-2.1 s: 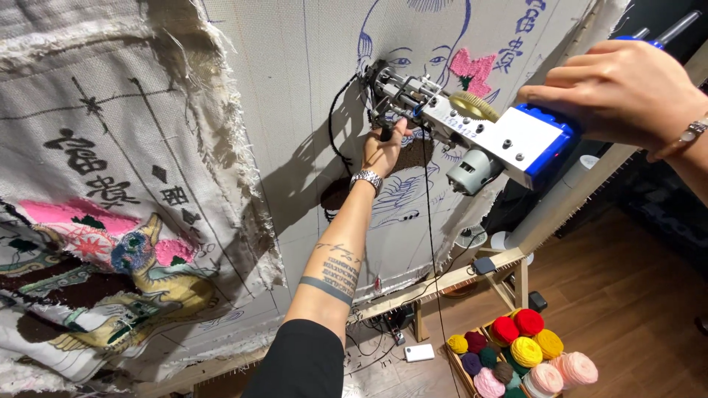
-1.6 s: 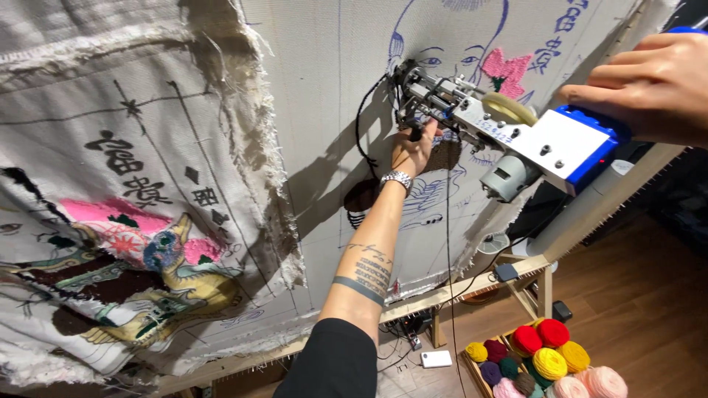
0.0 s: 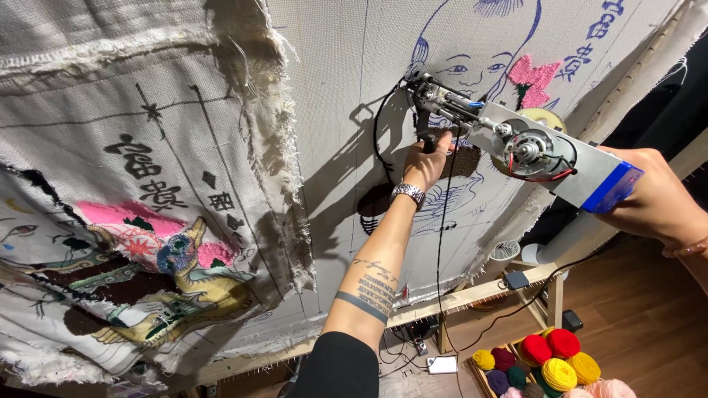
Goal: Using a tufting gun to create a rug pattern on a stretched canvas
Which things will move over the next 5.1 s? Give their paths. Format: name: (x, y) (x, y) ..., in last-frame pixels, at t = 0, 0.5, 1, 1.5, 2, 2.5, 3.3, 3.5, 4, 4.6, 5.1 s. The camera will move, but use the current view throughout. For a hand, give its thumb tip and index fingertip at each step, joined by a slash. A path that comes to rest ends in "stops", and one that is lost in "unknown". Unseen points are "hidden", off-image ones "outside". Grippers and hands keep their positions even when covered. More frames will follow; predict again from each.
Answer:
blue and silver tufting gun: (522, 146) (522, 144) (522, 140) (526, 143) (555, 127) (539, 133) (527, 141) (526, 134) (528, 131) (529, 143) (525, 156)
left hand: (438, 142)/(429, 147) (443, 137)/(451, 155) (435, 141)/(446, 146) (442, 129)/(450, 151) (452, 138)/(464, 150) (451, 138)/(461, 147) (434, 126)/(445, 150) (429, 128)/(441, 148) (428, 126)/(439, 147) (427, 145)/(424, 155) (410, 135)/(387, 136)
right hand: (590, 195)/(581, 181) (541, 197)/(536, 159) (536, 195)/(534, 156) (536, 196)/(536, 164) (567, 183)/(565, 167) (548, 191)/(552, 189) (520, 200)/(523, 200) (515, 194)/(511, 192) (517, 188)/(512, 191) (519, 211)/(508, 203) (508, 212)/(504, 207)

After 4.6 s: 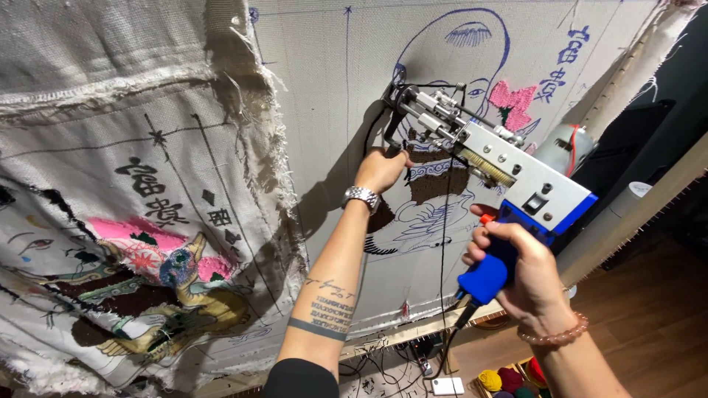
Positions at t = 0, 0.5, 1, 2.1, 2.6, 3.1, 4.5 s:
blue and silver tufting gun: (500, 160) (496, 173) (529, 200) (633, 268) (631, 276) (634, 283) (630, 278)
left hand: (411, 163)/(409, 172) (395, 154)/(375, 155) (436, 186)/(443, 170) (411, 136)/(404, 106) (425, 129)/(417, 135) (429, 133)/(418, 142) (466, 199)/(459, 179)
right hand: (487, 223)/(479, 216) (477, 224)/(474, 219) (517, 267)/(509, 264) (618, 336)/(614, 342) (622, 346)/(616, 329) (624, 349)/(626, 346) (627, 353)/(626, 344)

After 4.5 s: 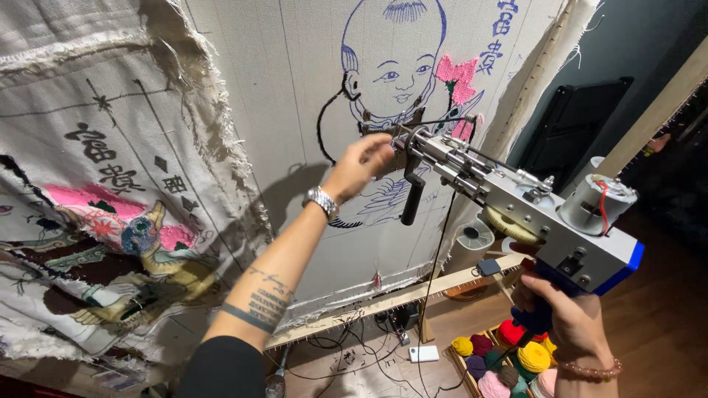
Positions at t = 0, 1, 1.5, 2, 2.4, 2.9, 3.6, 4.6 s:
blue and silver tufting gun: (529, 216) (518, 208) (519, 204) (491, 144) (475, 130) (472, 130) (437, 112) (418, 102)
left hand: (389, 151)/(393, 138) (433, 215)/(427, 217) (427, 215)/(422, 217) (423, 156)/(416, 160) (414, 144)/(409, 152) (412, 143)/(406, 149) (397, 125)/(390, 129) (391, 111)/(390, 114)
right hand: (522, 277)/(525, 271) (527, 268)/(524, 257) (526, 266)/(552, 278) (493, 200)/(502, 203) (479, 184)/(476, 179) (472, 182)/(467, 174) (435, 158)/(434, 165) (428, 147)/(429, 133)

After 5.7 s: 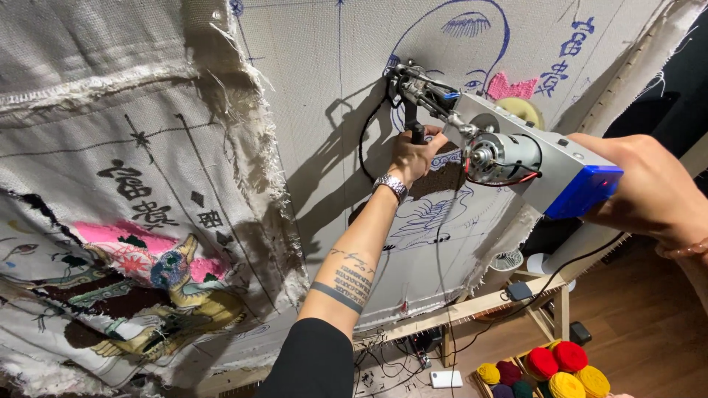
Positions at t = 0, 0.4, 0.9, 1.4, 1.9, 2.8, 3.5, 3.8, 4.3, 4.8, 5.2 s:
blue and silver tufting gun: (500, 142) (512, 138) (516, 140) (523, 135) (523, 131) (604, 176) (584, 202) (561, 211) (549, 239) (564, 278) (562, 287)
left hand: (438, 136)/(443, 136) (434, 138)/(436, 144) (449, 130)/(443, 143) (456, 120)/(448, 146) (472, 141)/(476, 148) (504, 177)/(505, 172) (403, 122)/(400, 104) (403, 114)/(399, 109) (397, 107)/(389, 101) (404, 108)/(392, 106) (399, 99)/(395, 104)
right hand: (579, 202)/(569, 168) (601, 187)/(555, 130) (599, 178)/(558, 130) (600, 128)/(572, 89) (586, 111)/(574, 71) outside/(700, 234) (591, 278)/(578, 254) (574, 290)/(564, 277) (567, 316)/(561, 310) (563, 353)/(565, 357) (569, 362)/(565, 369)

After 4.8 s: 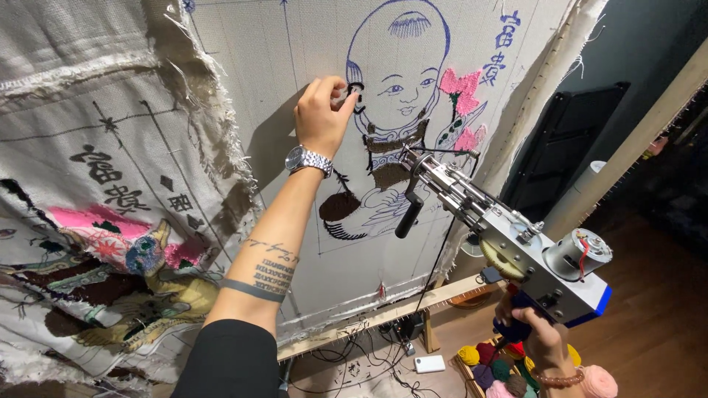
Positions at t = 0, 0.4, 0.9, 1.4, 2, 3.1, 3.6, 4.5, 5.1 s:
blue and silver tufting gun: (511, 245) (514, 256) (520, 265) (530, 268) (523, 268) (524, 272) (526, 271) (529, 273) (532, 272)
left hand: (356, 93)/(345, 91) (353, 85)/(349, 90) (350, 91)/(354, 83) (359, 89)/(354, 96) (344, 82)/(349, 91) (355, 85)/(354, 88) (364, 120)/(362, 109) (367, 120)/(364, 115) (377, 124)/(372, 115)
right hand: (511, 312)/(513, 316) (520, 323)/(517, 330) (521, 333)/(521, 335) (531, 339)/(526, 337) (527, 340)/(524, 335) (529, 346)/(524, 338) (535, 348)/(532, 348) (538, 349)/(530, 330) (542, 349)/(533, 334)

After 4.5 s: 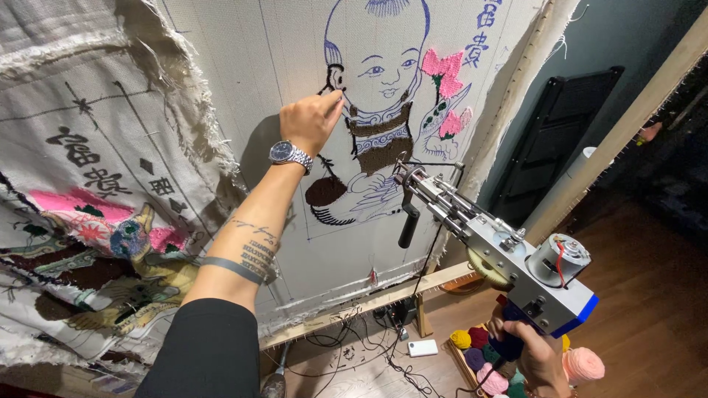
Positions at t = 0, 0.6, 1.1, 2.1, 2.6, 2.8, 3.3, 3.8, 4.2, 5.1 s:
blue and silver tufting gun: (501, 251) (504, 250) (498, 237) (507, 247) (508, 256) (508, 258) (498, 239) (480, 207) (461, 160) (433, 117)
left hand: (342, 101)/(340, 96) (352, 105)/(348, 96) (410, 241)/(416, 226) (418, 238)/(421, 234) (418, 246)/(417, 240) (419, 250)/(414, 240) (400, 245)/(408, 232) (392, 209)/(379, 233) (395, 170)/(372, 189) (375, 128)/(356, 147)
right hand: (507, 324)/(501, 306) (510, 323)/(503, 310) (519, 302)/(506, 293) (541, 308)/(531, 282) (543, 320)/(532, 286) (542, 323)/(531, 288) (533, 299)/(518, 295) (507, 269)/(498, 270) (464, 225)/(471, 235) (425, 183)/(433, 184)

